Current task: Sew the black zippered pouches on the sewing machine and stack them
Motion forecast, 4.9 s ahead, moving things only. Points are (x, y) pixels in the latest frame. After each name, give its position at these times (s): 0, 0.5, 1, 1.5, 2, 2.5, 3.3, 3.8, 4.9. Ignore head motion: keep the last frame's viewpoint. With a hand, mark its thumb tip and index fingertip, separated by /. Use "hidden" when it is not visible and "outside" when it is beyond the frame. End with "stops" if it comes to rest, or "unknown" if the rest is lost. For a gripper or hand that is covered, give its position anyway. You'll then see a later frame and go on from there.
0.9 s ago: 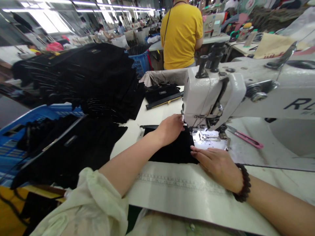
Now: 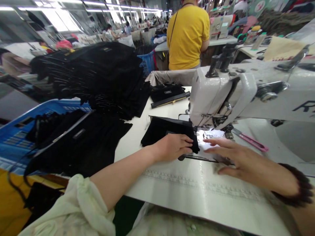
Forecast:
black zippered pouch: (170, 134) (169, 134) (171, 135) (170, 135) (170, 129) (171, 130) (171, 129) (171, 122) (173, 121)
left hand: (191, 149)/(194, 149) (189, 146)/(194, 148) (193, 146)/(198, 144) (197, 154)/(199, 152) (194, 148)/(197, 145) (195, 148)/(197, 147) (193, 150)/(196, 147) (193, 139)/(193, 138) (181, 132)/(185, 127)
right hand: (215, 165)/(205, 152) (200, 141)/(204, 141) (200, 156)/(199, 158) (201, 159)/(203, 164) (199, 155)/(200, 158) (201, 156)/(201, 158) (202, 157)/(201, 154) (199, 156)/(197, 144) (200, 155)/(196, 147)

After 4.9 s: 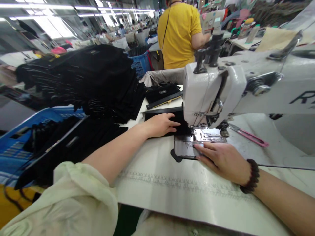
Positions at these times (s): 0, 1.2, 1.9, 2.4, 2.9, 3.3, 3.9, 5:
black zippered pouch: (168, 122) (180, 174) (177, 165) (178, 170) (178, 171) (177, 160) (175, 142) (173, 118)
left hand: (178, 133)/(181, 127) (185, 165)/(193, 151) (199, 206)/(197, 176) (199, 212)/(203, 200) (199, 218)/(203, 202) (194, 204)/(197, 198) (188, 172)/(193, 167) (187, 135)/(188, 135)
right hand: (198, 156)/(194, 147) (200, 165)/(198, 167) (216, 208)/(210, 207) (218, 221)/(216, 230) (220, 219)/(215, 220) (209, 209)/(211, 221) (205, 174)/(198, 175) (197, 151)/(194, 145)

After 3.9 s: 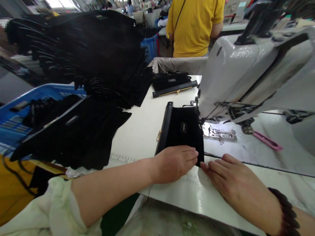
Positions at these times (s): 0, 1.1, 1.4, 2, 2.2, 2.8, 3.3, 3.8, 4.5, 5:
black zippered pouch: (181, 133) (181, 109) (181, 108) (169, 121) (171, 145) (172, 146) (172, 144) (173, 141) (174, 133) (174, 132)
left hand: (192, 165)/(198, 161) (194, 128)/(194, 128) (194, 127)/(194, 128) (193, 140)/(190, 130) (198, 175)/(199, 155) (199, 172)/(205, 154) (198, 170)/(207, 156) (197, 164)/(201, 148) (194, 149)/(200, 145) (193, 150)/(200, 145)
right hand: (213, 170)/(203, 170) (205, 145)/(200, 139) (204, 145)/(200, 140) (206, 152)/(201, 144) (207, 177)/(203, 159) (216, 176)/(212, 177) (214, 172)/(211, 174) (214, 164)/(209, 164) (214, 150)/(212, 139) (227, 157)/(237, 165)

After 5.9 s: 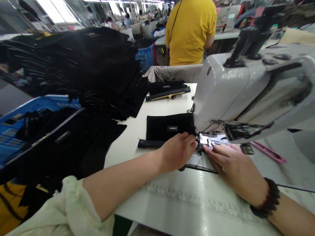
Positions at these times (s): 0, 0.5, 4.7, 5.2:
left hand: (192, 150)/(194, 146) (192, 145)/(194, 142) outside unknown
right hand: (210, 153)/(203, 151) (210, 152)/(200, 145) unknown

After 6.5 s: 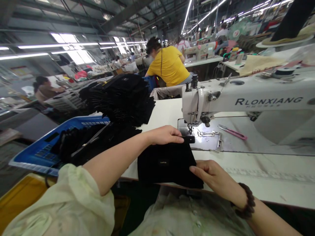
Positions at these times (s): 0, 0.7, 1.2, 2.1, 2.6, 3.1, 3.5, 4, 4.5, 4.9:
black zippered pouch: (166, 163) (168, 152) (171, 151) (172, 150) (172, 151) (170, 147) (176, 141) (176, 141) (174, 137) (168, 142)
left hand: (185, 142)/(181, 146) (182, 135)/(182, 138) (184, 134)/(183, 137) (185, 133)/(184, 135) (186, 134)/(183, 135) (181, 128)/(178, 130) (187, 126)/(187, 125) (187, 127)/(189, 127) unknown
right hand: (189, 166)/(203, 178) (182, 154)/(191, 163) (205, 150)/(197, 150) (201, 150)/(193, 150) (199, 153)/(194, 154) (194, 144)/(190, 144) (198, 143)/(195, 145) (196, 145)/(193, 147) (195, 142)/(191, 142) (194, 143)/(188, 144)

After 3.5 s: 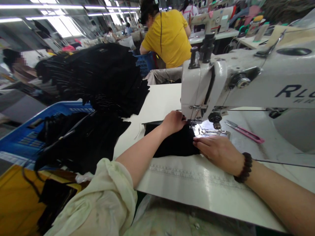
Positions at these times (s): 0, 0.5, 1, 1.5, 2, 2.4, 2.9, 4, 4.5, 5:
black zippered pouch: (170, 139) (170, 139) (168, 136) (161, 141) (160, 140) (160, 142) (163, 141) (172, 139) stops
right hand: (199, 146)/(194, 147) (196, 149)/(192, 150) (195, 144)/(189, 143) (193, 146)/(186, 145) (194, 146)/(186, 145) (194, 149)/(186, 149) (192, 145)/(188, 145) (198, 149)/(192, 150) (194, 149)/(190, 150) (193, 150)/(189, 149)

